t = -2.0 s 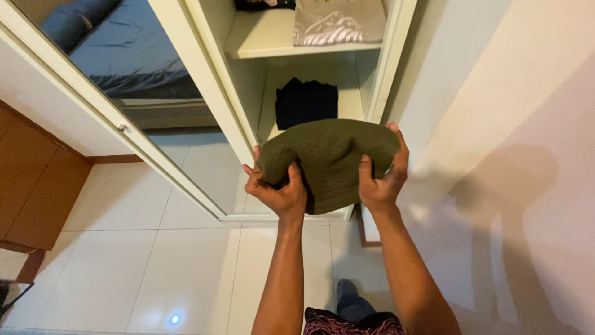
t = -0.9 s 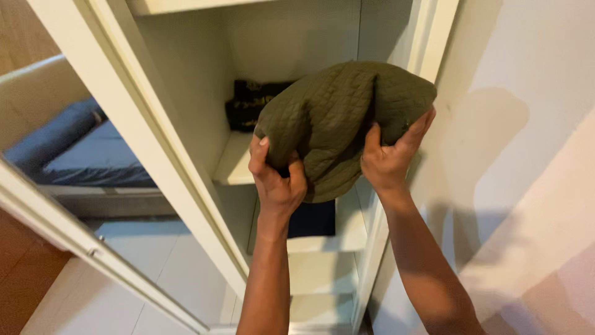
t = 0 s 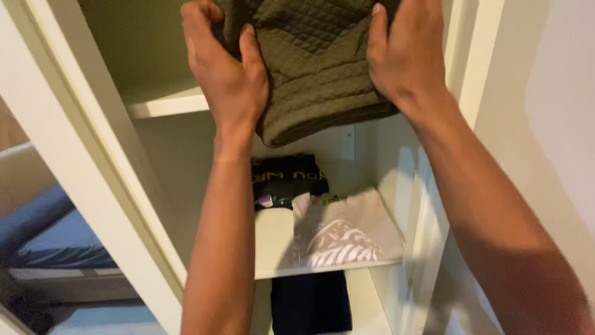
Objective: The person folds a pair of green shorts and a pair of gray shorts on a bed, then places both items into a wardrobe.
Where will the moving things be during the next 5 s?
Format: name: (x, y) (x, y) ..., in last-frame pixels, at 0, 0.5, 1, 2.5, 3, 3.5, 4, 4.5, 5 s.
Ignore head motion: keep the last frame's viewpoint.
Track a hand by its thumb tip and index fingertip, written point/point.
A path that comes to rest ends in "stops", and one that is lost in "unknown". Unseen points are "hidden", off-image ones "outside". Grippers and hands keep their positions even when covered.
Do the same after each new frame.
olive green quilted shorts: (316, 61) (334, 69) (302, 67) (345, 37) (349, 37) (353, 51) (353, 51) hidden hidden
left hand: (245, 25)/(214, 15) (263, 21)/(256, 6) (235, 12)/(234, 5) (339, 96)/(326, 52) (341, 89)/(330, 55) (324, 118)/(310, 79) (308, 193)/(290, 157) (299, 308)/(278, 274) outside

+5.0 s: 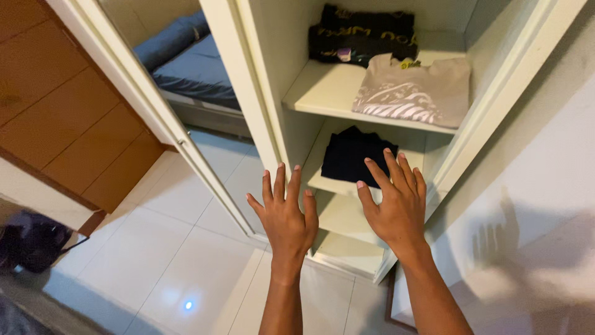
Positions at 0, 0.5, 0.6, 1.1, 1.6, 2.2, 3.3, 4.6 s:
left hand: (308, 192)/(299, 167) (280, 258)/(272, 234) (277, 273)/(268, 248) (271, 315)/(263, 289) (251, 325)/(234, 305) outside outside outside
right hand: (360, 184)/(368, 159) (335, 254)/(342, 230) (333, 272)/(339, 247) (329, 308)/(336, 283) (301, 296)/(301, 270) (239, 334)/(228, 310) outside outside

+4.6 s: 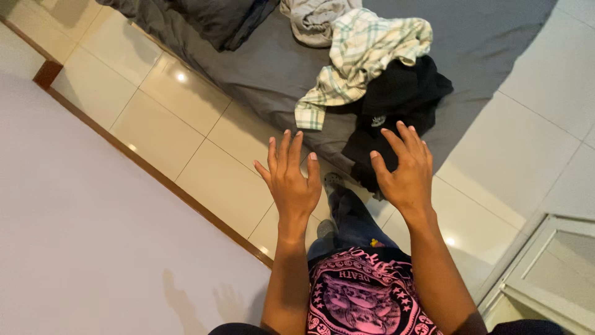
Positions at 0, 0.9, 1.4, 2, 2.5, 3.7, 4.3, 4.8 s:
light gray shorts: (313, 19) (313, 19) (313, 19) (313, 19) (313, 19) (313, 19) (313, 19) (321, 6)
left hand: (313, 157)/(300, 135) (246, 66)/(228, 51) (174, 50)/(159, 34) (156, 7)/outside outside outside outside (297, 10)/(309, 8)
right hand: (374, 154)/(385, 131) (299, 50)/(302, 26) (234, 29)/(239, 9) outside outside outside outside (303, 30)/(313, 19)

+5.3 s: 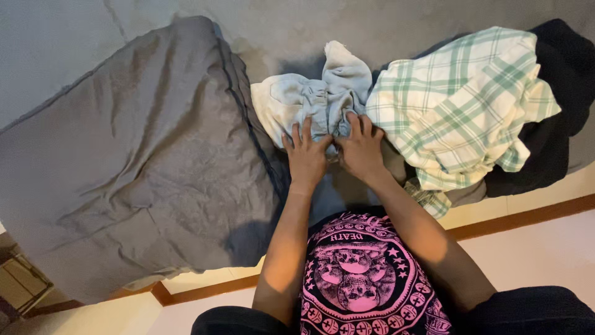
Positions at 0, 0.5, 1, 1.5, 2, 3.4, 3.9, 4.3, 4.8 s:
light gray shorts: (314, 104) (318, 121) (329, 139) (328, 139) (328, 138) (325, 140) (325, 145) (327, 159) (330, 184)
left hand: (322, 147)/(329, 138) (322, 172)/(327, 159) (332, 192)/(327, 178) (335, 193)/(342, 173) (332, 188)/(334, 177) (322, 189)/(329, 174) (324, 192)/(318, 189) (334, 210)/(322, 200) (324, 228)/(312, 231)
right hand: (339, 149)/(336, 140) (343, 195)/(343, 185) (360, 208)/(361, 199) (361, 210)/(360, 200) (365, 205)/(366, 191) (347, 194)/(345, 191) (338, 208)/(340, 189) (344, 223)/(341, 216) (356, 236)/(356, 230)

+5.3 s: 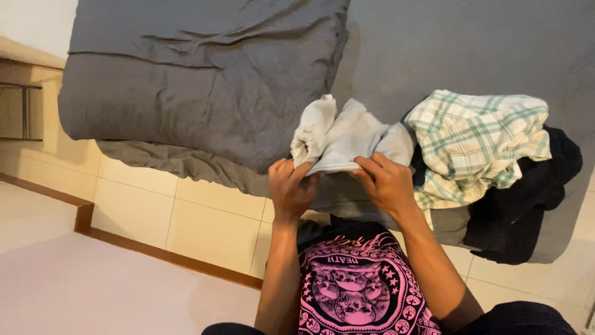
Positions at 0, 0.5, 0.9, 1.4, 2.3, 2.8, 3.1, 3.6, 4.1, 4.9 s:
light gray shorts: (349, 140) (245, 208) (197, 282) (151, 273) (53, 175) (41, 123) (31, 101) (55, 71) (116, 62) (150, 65)
left hand: (314, 172)/(311, 163) (236, 230)/(222, 238) (183, 279)/(173, 290) (142, 275)/(128, 288) (47, 183)/(28, 185) (21, 109)/(12, 110) (11, 78)/outside (44, 41)/(29, 36) (110, 29)/(102, 23) (125, 48)/(113, 34)
right hand: (352, 171)/(358, 161) (272, 235)/(280, 219) (227, 273)/(222, 261) (178, 254)/(175, 247) (88, 161)/(80, 153) (69, 114)/(64, 104) (66, 90)/(58, 80) (87, 44)/(80, 30) (145, 22)/(145, 12) (142, 35)/(146, 18)

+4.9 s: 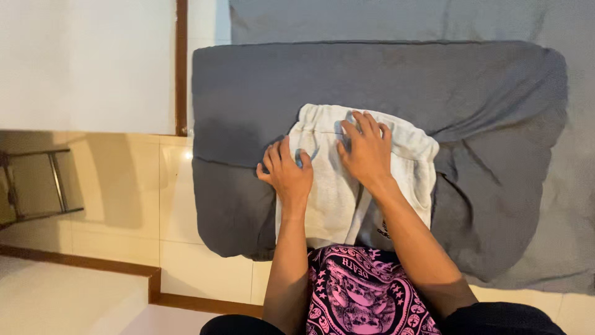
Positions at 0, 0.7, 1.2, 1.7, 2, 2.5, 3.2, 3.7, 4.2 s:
light gray shorts: (353, 177) (351, 180) (340, 180) (343, 178) (338, 180) (329, 186) (333, 181) (343, 187) (346, 191)
left hand: (303, 154)/(287, 138) (288, 169)/(282, 169) (262, 163)/(255, 161) (276, 205)/(266, 207) (263, 213)/(259, 214) (243, 219)/(239, 217) (303, 205)/(294, 188) (372, 213)/(371, 198) (424, 220)/(434, 210)
right hand: (339, 143)/(344, 122) (308, 120)/(313, 107) (289, 110)/(289, 101) (276, 178)/(265, 172) (273, 173)/(262, 163) (254, 164)/(249, 164) (310, 195)/(298, 181) (376, 217)/(378, 202) (416, 236)/(434, 227)

